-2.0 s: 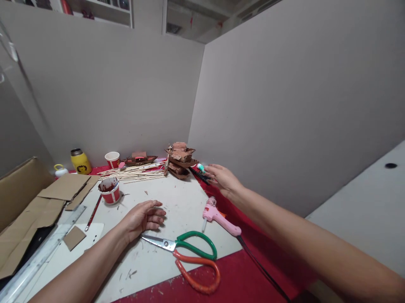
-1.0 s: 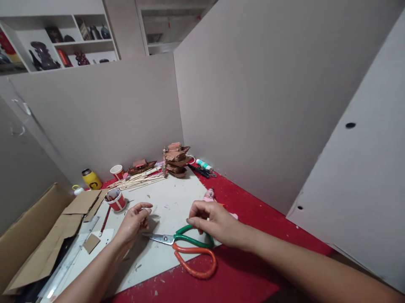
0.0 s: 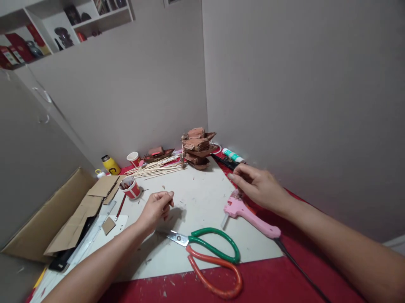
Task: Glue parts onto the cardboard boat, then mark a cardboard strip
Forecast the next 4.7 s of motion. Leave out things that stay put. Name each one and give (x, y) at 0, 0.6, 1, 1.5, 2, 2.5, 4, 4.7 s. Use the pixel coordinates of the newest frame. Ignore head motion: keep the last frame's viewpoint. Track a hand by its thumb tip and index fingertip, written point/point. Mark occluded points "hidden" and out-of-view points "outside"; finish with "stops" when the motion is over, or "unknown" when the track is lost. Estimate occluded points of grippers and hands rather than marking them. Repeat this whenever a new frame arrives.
left hand: (175, 192)/(171, 206) (162, 211)/(154, 229) (165, 213)/(164, 223) (171, 149)/(171, 150) (177, 140)/(175, 141) (183, 137)/(180, 137) (176, 133)/(174, 142) (169, 208)/(158, 218)
right hand: (228, 176)/(237, 182) (230, 173)/(239, 185) (229, 175)/(242, 186) (232, 172)/(248, 182) (232, 173)/(249, 184) (230, 175)/(248, 185) (230, 175)/(248, 187) (207, 158)/(223, 138)

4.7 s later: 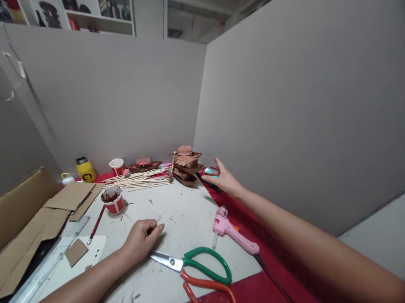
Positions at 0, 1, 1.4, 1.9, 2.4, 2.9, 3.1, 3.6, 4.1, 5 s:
large brown cardboard boat with oar: (187, 164) (187, 165) (190, 163) (191, 163) (186, 163) (189, 161) (195, 159) (212, 160) (204, 145) (193, 142)
right hand: (202, 176)/(213, 159) (190, 169)/(204, 155) (194, 167)/(206, 154) (198, 167)/(207, 154) (191, 169)/(197, 154) (196, 164)/(202, 152) (204, 163)/(208, 151) (223, 165)/(225, 156) (211, 147)/(221, 141) (206, 140)/(205, 139)

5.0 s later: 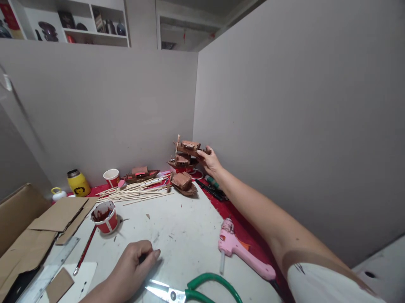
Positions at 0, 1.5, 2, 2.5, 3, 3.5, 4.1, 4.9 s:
large brown cardboard boat with oar: (190, 149) (216, 175) (219, 173) (221, 179) (216, 175) (211, 170) (203, 169) (220, 179)
left hand: (157, 250)/(144, 264) (152, 253)/(154, 254) (154, 254)/(154, 257) stops
right hand: (204, 146)/(203, 145) (229, 180)/(235, 173) (229, 179)/(237, 171) (234, 183)/(235, 179) unknown

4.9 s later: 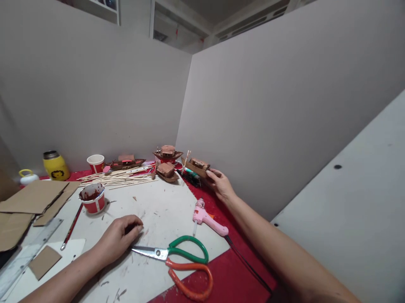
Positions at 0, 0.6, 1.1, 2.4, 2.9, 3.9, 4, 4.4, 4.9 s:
large brown cardboard boat with oar: (198, 168) (195, 172) (196, 171) (210, 170) (214, 167) (203, 172) (200, 172) (190, 175) (187, 174)
small brown cardboard boat: (167, 173) (167, 173) (167, 173) (167, 173) (169, 168) (163, 167) (162, 167) stops
left hand: (142, 227)/(144, 231) (142, 227)/(144, 231) (143, 227)/(144, 231) (154, 207)/(155, 208) (174, 184)/(172, 178) unknown
right hand: (211, 168)/(209, 167) (206, 172)/(205, 170) (206, 175)/(208, 170) (223, 174)/(223, 168) (230, 173)/(229, 167) (218, 177)/(219, 172) (214, 178)/(215, 173) (201, 177)/(203, 174) (192, 179)/(196, 176)

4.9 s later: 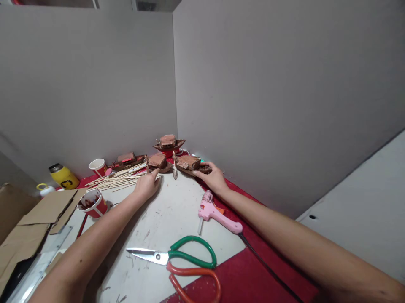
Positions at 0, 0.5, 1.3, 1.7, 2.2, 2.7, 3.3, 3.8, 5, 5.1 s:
pink hot glue gun: (215, 212) (215, 212) (215, 212) (215, 212) (215, 212) (222, 209) (245, 193) (237, 204) stops
left hand: (157, 180)/(158, 170) (154, 182)/(156, 172) (151, 264)/(164, 252) (150, 286)/(153, 284) (148, 278)/(140, 297) (146, 275)/(152, 265) (149, 277)/(154, 262) (146, 287)/(154, 273) (120, 275)/(121, 247) (93, 247)/(77, 220)
right hand: (193, 172)/(199, 166) (205, 171)/(209, 162) (200, 259)/(208, 260) outside (244, 261)/(243, 262) (235, 217)/(227, 210) (262, 214)/(246, 207) (250, 210)/(241, 206) (196, 290)/(187, 280) (198, 288)/(189, 280)

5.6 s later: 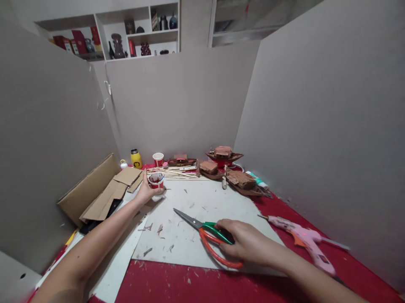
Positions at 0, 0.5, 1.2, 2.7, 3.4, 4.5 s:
scissors with green and orange handles: (202, 227) (203, 219) (204, 217) (212, 214) stops
red paper cup stained with brown paint: (156, 183) (144, 160) (152, 157) (177, 155) stops
left hand: (164, 189)/(148, 168) (150, 164)/(137, 151) (155, 160)/(143, 150) (233, 164)/(227, 162) (231, 166)/(226, 162) unknown
right hand: (226, 244)/(222, 241) (220, 234)/(214, 228) (219, 234)/(214, 225) (231, 215)/(233, 216) stops

